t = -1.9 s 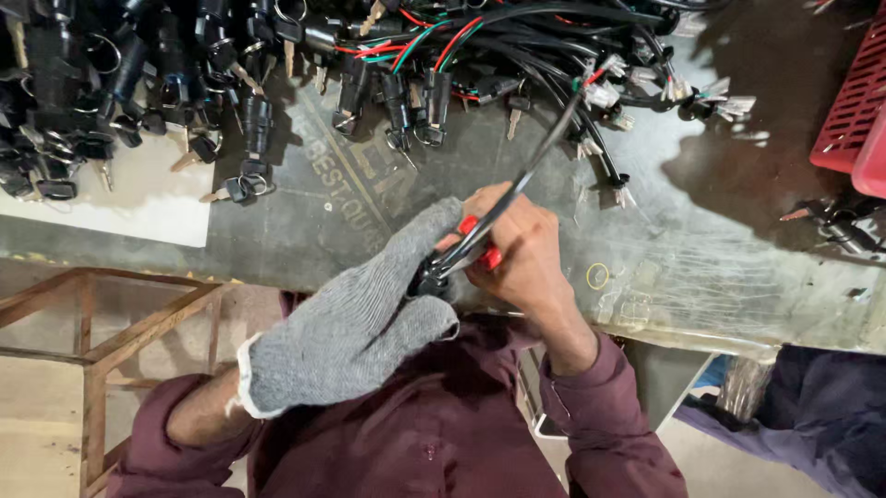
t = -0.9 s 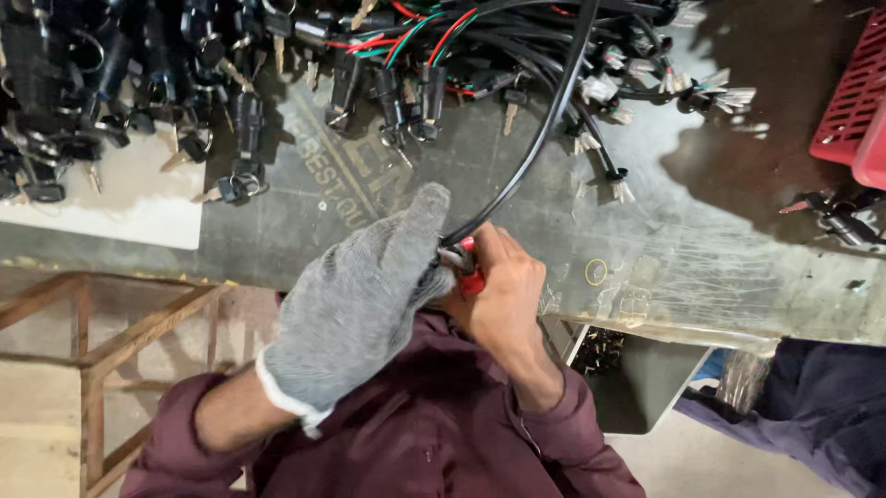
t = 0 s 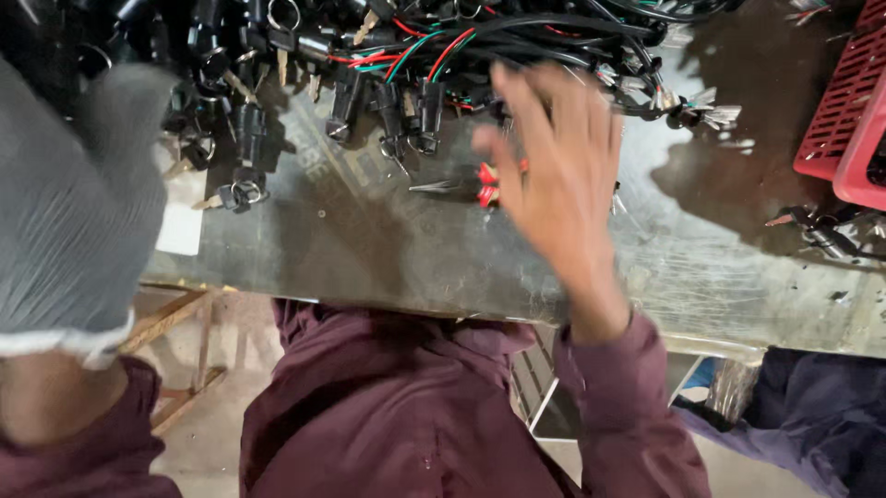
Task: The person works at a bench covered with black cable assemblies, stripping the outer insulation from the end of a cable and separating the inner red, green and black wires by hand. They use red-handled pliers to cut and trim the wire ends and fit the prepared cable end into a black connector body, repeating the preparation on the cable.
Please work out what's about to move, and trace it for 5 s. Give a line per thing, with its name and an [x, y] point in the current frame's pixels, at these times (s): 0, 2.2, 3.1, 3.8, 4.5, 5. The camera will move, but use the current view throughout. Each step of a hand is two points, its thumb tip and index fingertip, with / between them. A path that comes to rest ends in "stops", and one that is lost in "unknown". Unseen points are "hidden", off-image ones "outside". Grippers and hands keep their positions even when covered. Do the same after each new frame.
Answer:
red-handled pliers: [485, 185] [485, 185] [485, 185] [485, 185] [519, 195] [506, 238]
black key switch with cable: hidden [468, 221] [343, 217] [390, 294] [383, 118] [549, 181]
left hand: [271, 172]/[164, 59] [448, 238]/[478, 215] [447, 277]/[446, 212] [458, 337]/[468, 307] [392, 198]/[404, 188] [448, 250]/[466, 215]
right hand: [478, 135]/[501, 72] [548, 204]/[562, 153] [474, 258]/[467, 219] [468, 323]/[425, 263] [480, 225]/[518, 171] [469, 231]/[490, 216]

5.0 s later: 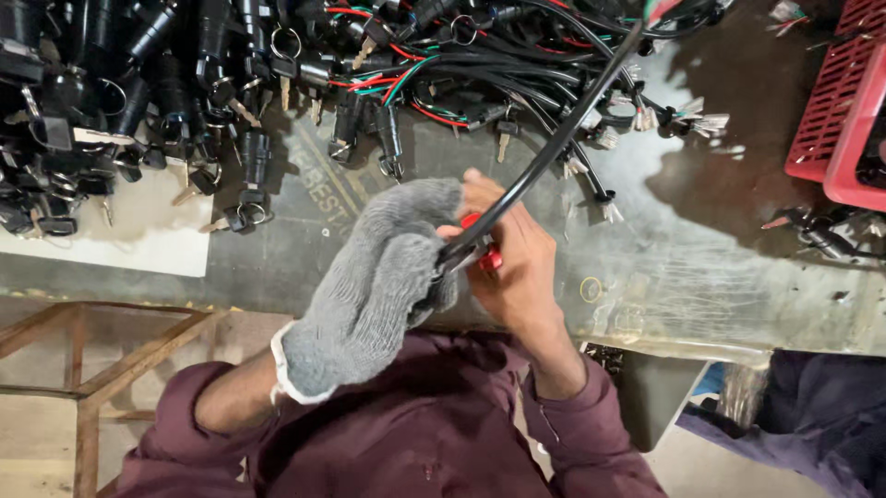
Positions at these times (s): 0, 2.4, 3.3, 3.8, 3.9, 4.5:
red-handled pliers: [482, 242] [484, 186] stops
black key switch with cable: hidden hidden [498, 267] [403, 239] [331, 220] [556, 267]
left hand: [423, 257]/[441, 221] [254, 131]/outside [436, 273]/[449, 254] [392, 290]/[386, 260] [411, 297]/[402, 266] [462, 302]/[474, 291]
right hand: [452, 239]/[472, 222] [461, 114]/[460, 67] [483, 317]/[467, 332] [428, 297]/[423, 274] [485, 275]/[493, 242] [831, 223]/[718, 230]

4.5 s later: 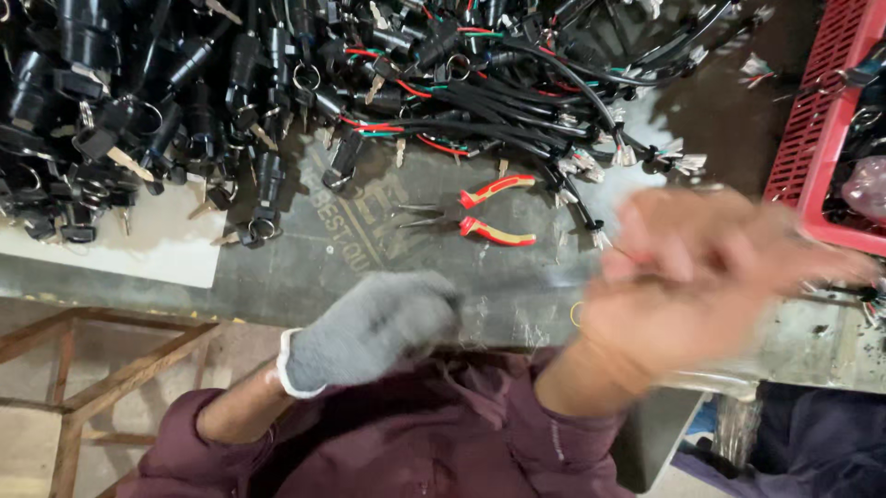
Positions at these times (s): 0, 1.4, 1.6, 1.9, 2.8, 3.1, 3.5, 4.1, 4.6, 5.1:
red-handled pliers: [475, 213] [475, 213] [475, 213] [475, 213] [520, 259] [510, 260] [504, 282] [507, 245] [533, 217] [533, 217]
black key switch with cable: [533, 282] [328, 293] [320, 330] [300, 328] [297, 312] [296, 321] [323, 366] [348, 312] [350, 227] [325, 260]
left hand: [445, 312]/[459, 304] [435, 301]/[440, 254] [416, 304]/[430, 253] [422, 300]/[434, 254] [444, 300]/[437, 257] [428, 295]/[435, 250] [433, 291]/[435, 247] [410, 266]/[396, 207] [395, 252]/[391, 222] [411, 278]/[415, 252]
right hand: [773, 249]/[676, 252] [464, 273]/[460, 219] [449, 276]/[444, 247] [449, 285]/[439, 265] [519, 267]/[519, 232] [519, 233]/[516, 208] [501, 263]/[535, 279] [487, 249]/[518, 233] [433, 267]/[458, 228] [438, 281]/[433, 250]

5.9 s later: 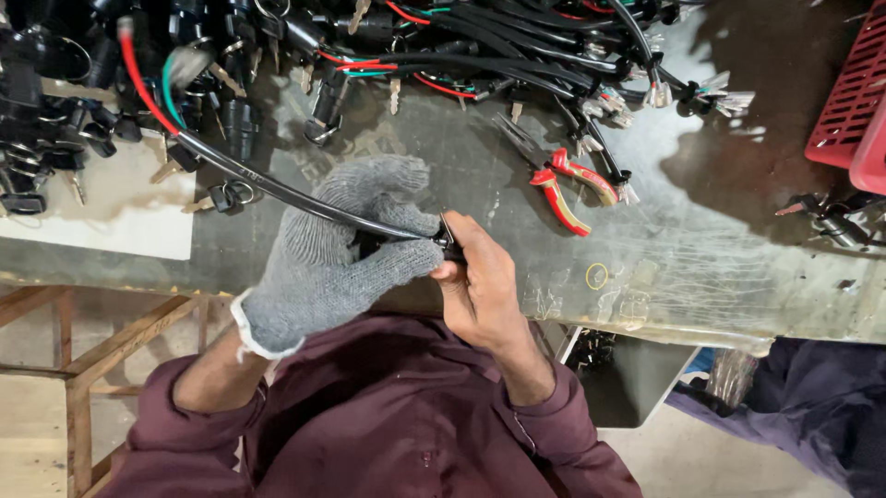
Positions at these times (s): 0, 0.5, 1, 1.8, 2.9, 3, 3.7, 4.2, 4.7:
red-handled pliers: [552, 172] [552, 172] [552, 172] [546, 168] [475, 246] [473, 244] [481, 261] [488, 266] [510, 175]
black key switch with cable: [325, 212] [412, 165] [301, 322] [491, 126] [535, 167] [531, 156] [558, 159] [548, 208] hidden
left hand: [426, 250]/[411, 175] [452, 283]/[440, 237] [439, 342]/[455, 299] [418, 216]/[431, 193] [436, 295]/[435, 216] [438, 294]/[431, 208] [421, 274]/[443, 215] [444, 319]/[465, 234] unknown
right hand: [434, 257]/[446, 219] [467, 265]/[447, 265] [452, 327]/[404, 270] [536, 186]/[579, 162] [456, 253]/[459, 224] [454, 251]/[460, 223] [456, 267]/[483, 251] [433, 252]/[457, 232] [446, 81]/[452, 39]

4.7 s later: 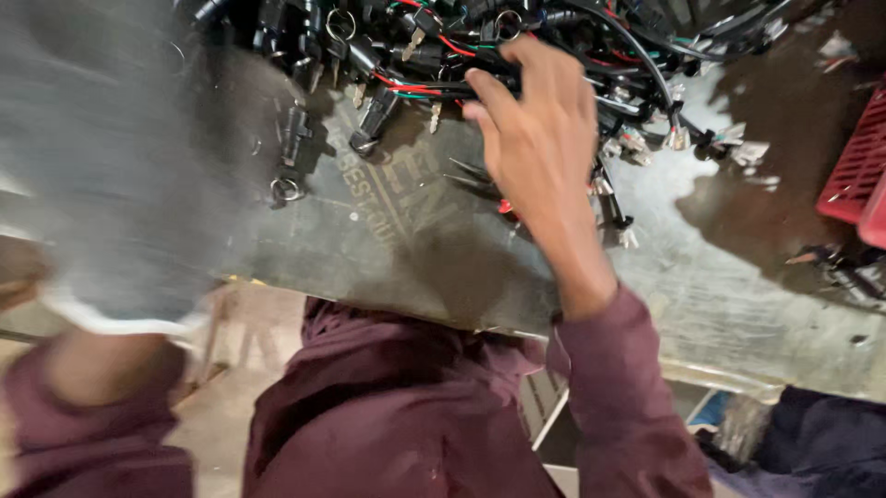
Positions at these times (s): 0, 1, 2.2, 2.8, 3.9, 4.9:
red-handled pliers: [501, 201] [501, 201] [501, 201] [501, 201] [501, 201] [599, 259]
black key switch with cable: hidden [409, 351] [476, 184] [332, 264] [325, 353] [469, 153]
right hand: [477, 111]/[487, 75] [457, 372]/[455, 355] [497, 243]/[497, 221] [491, 277]/[479, 239] [475, 347]/[437, 303] [603, 275]/[601, 259]

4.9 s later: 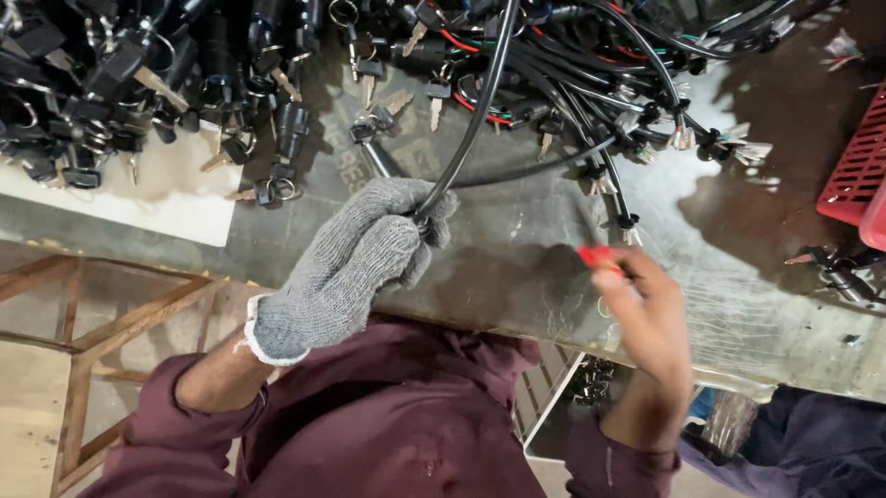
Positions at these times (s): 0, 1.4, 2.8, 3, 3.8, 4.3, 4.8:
red-handled pliers: [595, 255] [497, 265] [575, 220] [596, 220] [633, 237] stops
black key switch with cable: [464, 145] [555, 181] hidden hidden hidden hidden hidden
black key switch with cable: [478, 181] [478, 181] [478, 181] [478, 178] [484, 308] [540, 334] [553, 262]
left hand: [407, 231]/[436, 206] [444, 290]/[447, 215] unknown
right hand: [600, 270]/[597, 253] [468, 259]/[496, 248] [530, 221]/[594, 196] [555, 212]/[624, 199] [456, 337]/[451, 313] [593, 336]/[549, 330] [819, 239]/[741, 213]

